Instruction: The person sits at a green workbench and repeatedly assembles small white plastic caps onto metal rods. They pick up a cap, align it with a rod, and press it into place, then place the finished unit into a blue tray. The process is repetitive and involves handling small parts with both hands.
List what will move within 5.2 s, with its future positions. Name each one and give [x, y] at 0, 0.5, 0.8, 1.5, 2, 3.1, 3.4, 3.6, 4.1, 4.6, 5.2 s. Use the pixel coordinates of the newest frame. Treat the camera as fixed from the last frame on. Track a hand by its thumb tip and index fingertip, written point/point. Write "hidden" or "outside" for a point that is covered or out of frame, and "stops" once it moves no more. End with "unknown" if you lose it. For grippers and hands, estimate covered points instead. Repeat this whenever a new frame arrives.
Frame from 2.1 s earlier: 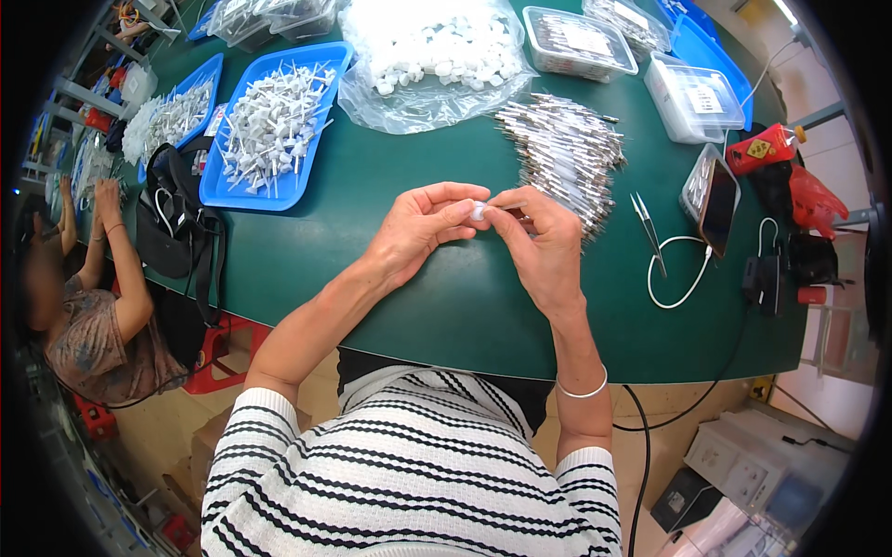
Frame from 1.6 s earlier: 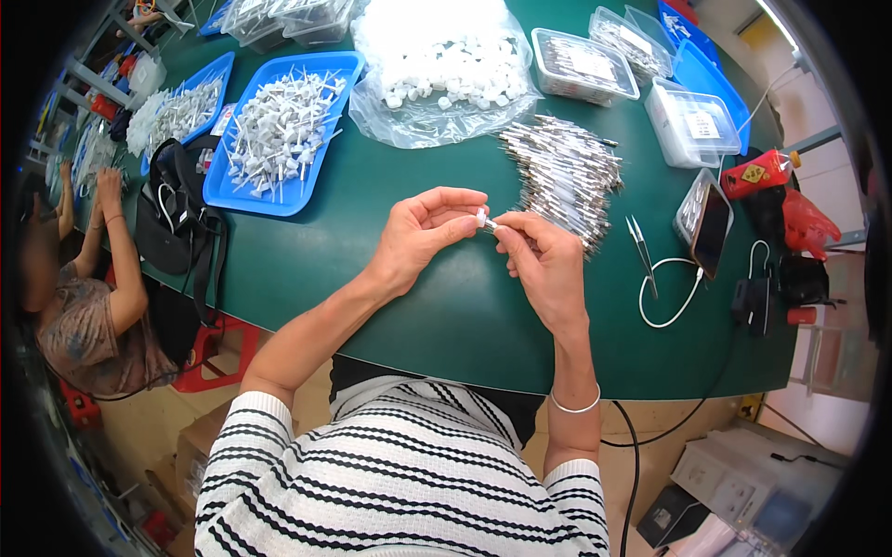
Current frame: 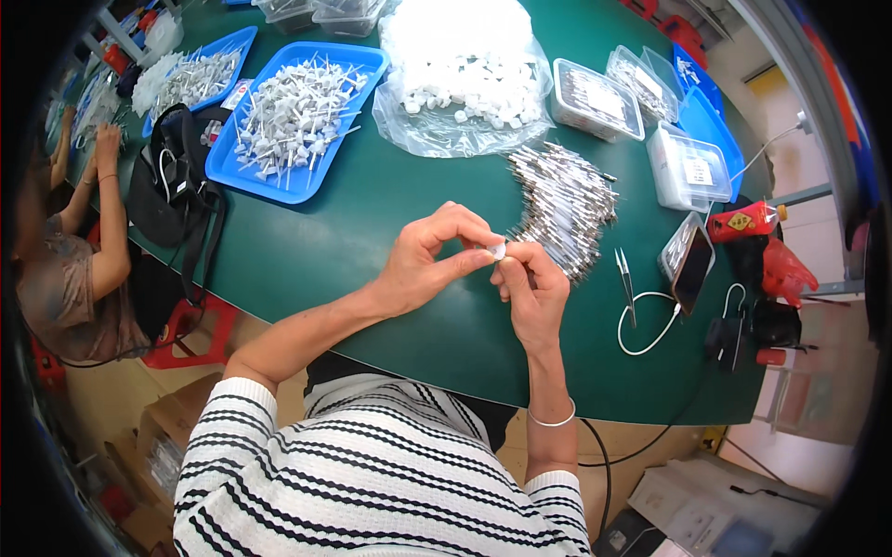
left hand: [484, 259]/[493, 242] [481, 247]/[480, 229] [484, 245]/[475, 248] [475, 239]/[471, 240] [468, 233]/[465, 235] [479, 240]/[472, 239] [475, 234]/[473, 239] [482, 241]/[479, 250] [321, 116]/[317, 121] [378, 133]/[381, 123] [461, 117]/[461, 107]
right hand: [504, 256]/[497, 257] [504, 250]/[507, 240] [497, 252]/[506, 243] [495, 253]/[503, 244] [494, 255]/[503, 244] [491, 255]/[499, 246] [490, 257]/[497, 247] [486, 260]/[494, 248] [543, 248]/[545, 241] [502, 260]/[506, 257] [546, 232]/[548, 224]

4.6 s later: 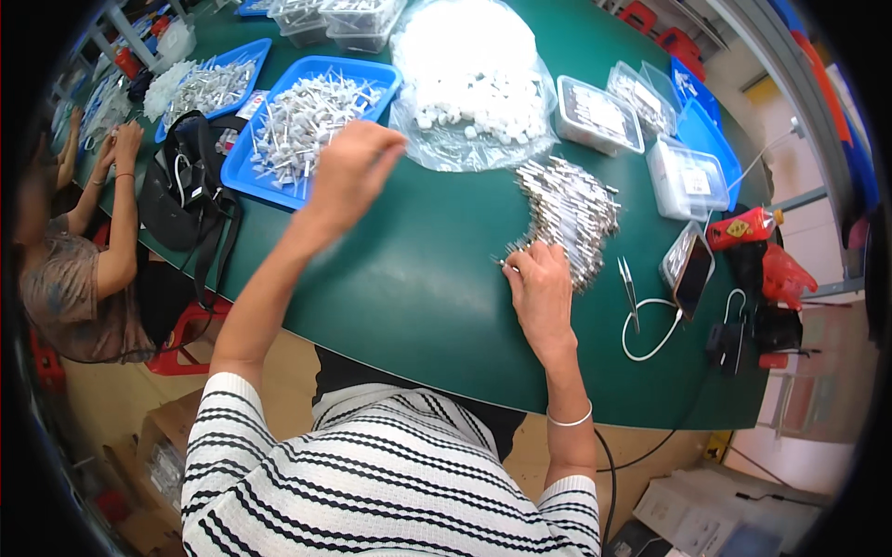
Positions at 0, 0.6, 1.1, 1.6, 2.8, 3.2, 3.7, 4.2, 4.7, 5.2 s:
white plastic cap: hidden hidden [498, 224] [499, 239] stops
thin metal rod: hidden [568, 234] [538, 241] [543, 246] [536, 250] [534, 251] stops
left hand: [394, 145]/[398, 135] [470, 132]/[470, 122] [492, 225]/[499, 219] [486, 233]/[492, 236] [488, 235]/[504, 233] stops
right hand: [511, 268]/[514, 265] [553, 240]/[555, 232] [537, 244]/[528, 229] [530, 245]/[529, 236] [520, 248]/[526, 244] stops

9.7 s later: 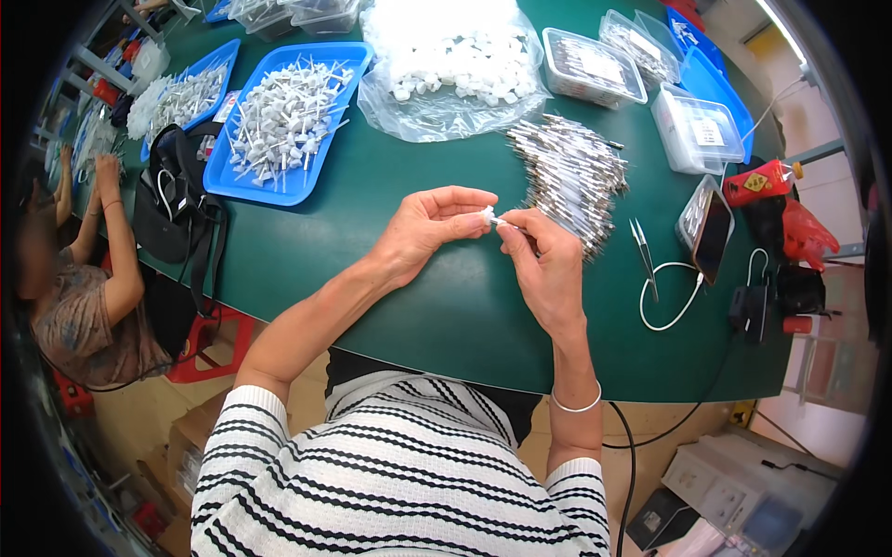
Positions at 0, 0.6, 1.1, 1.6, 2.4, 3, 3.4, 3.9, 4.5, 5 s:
white plastic cap: [489, 216] [487, 219] [490, 222] [491, 225] [496, 228] [498, 223] [493, 228] [498, 224] [484, 232] [479, 237]
left hand: [481, 219]/[490, 203] [479, 223]/[486, 210] [482, 226]/[487, 210] [482, 231]/[486, 219] [485, 236]/[491, 220] [483, 228]/[483, 216] [476, 232]/[478, 221] [464, 231]/[468, 225] [467, 232]/[471, 238] [463, 239]/[462, 241]
right hand: [503, 227]/[505, 225] [501, 228]/[503, 225] [504, 233]/[505, 232] [499, 235]/[500, 233] [497, 237]/[488, 230] [496, 235]/[496, 220] [492, 239]/[490, 223] [494, 235]/[496, 219] [480, 243]/[482, 225] [474, 242]/[472, 215]

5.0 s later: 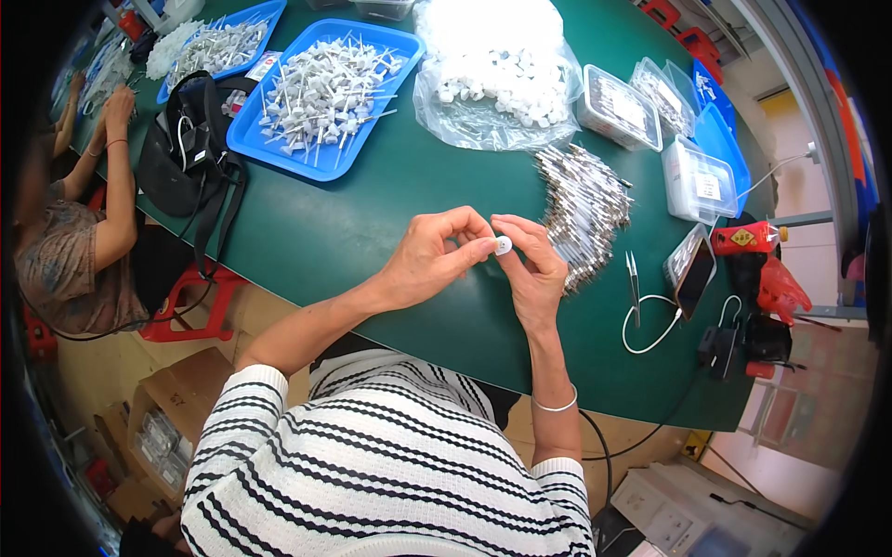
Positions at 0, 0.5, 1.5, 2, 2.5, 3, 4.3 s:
right hand: [494, 248]/[499, 224] [514, 249]/[517, 221] [491, 248]/[494, 237] [492, 248]/[496, 236] [491, 249]/[494, 237] [490, 249]/[496, 239] [483, 254]/[487, 245]

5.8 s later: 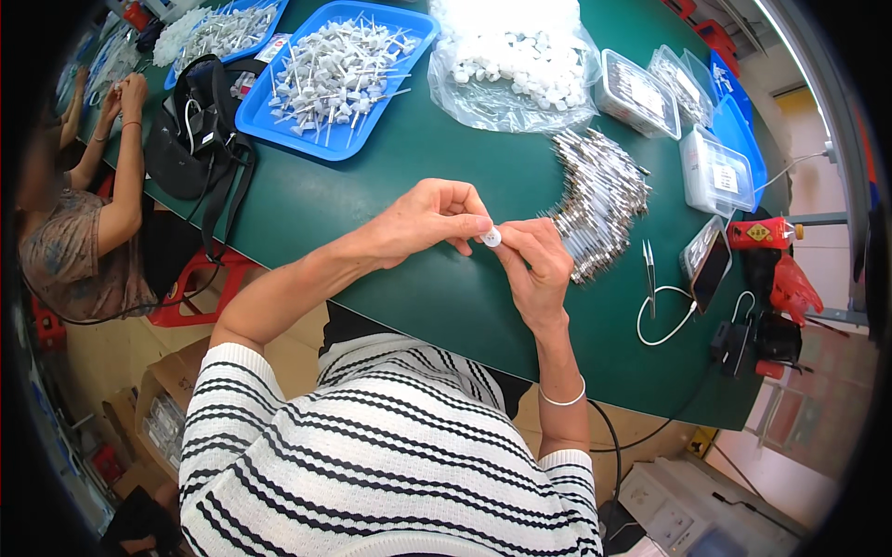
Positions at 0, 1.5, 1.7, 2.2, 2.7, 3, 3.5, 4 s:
thin metal rod: hidden hidden hidden [584, 220] [587, 220] [589, 214] [564, 213] [560, 208]
left hand: [490, 221]/[484, 229] [514, 85]/[517, 79] [527, 87]/[525, 67] [536, 93]/[532, 68] [522, 117]/[523, 88] [526, 113]/[524, 85] [525, 188]/[529, 192] [509, 196]/[520, 187]
right hand: [492, 241]/[497, 229] [600, 261]/[605, 255] [603, 239]/[605, 236] [588, 224]/[589, 221] [590, 224]/[587, 212] [591, 222]/[589, 217] [565, 207]/[563, 207] [558, 211]/[557, 198]

